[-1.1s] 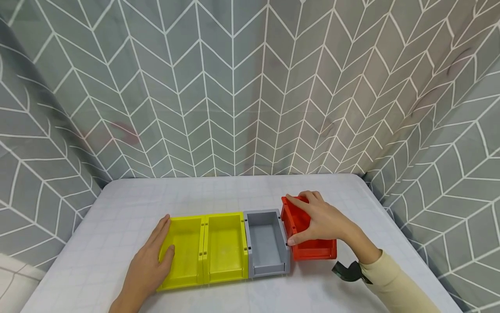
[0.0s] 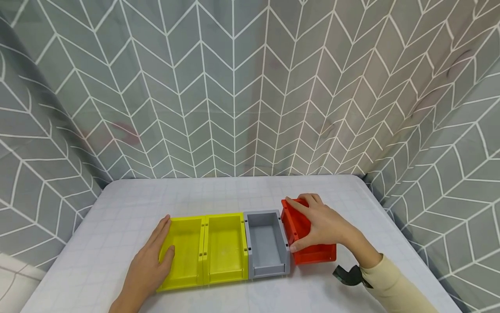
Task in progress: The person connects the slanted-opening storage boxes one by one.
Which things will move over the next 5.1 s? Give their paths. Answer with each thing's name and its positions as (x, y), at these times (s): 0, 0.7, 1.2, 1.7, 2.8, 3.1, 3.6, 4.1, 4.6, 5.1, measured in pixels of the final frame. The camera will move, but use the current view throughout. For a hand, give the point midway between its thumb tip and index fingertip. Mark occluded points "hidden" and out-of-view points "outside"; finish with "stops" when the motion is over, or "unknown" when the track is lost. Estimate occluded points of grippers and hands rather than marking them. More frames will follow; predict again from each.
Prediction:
right hand: (287, 224) (286, 225) (284, 227) (282, 228) (282, 226) (282, 227) (281, 229) stops

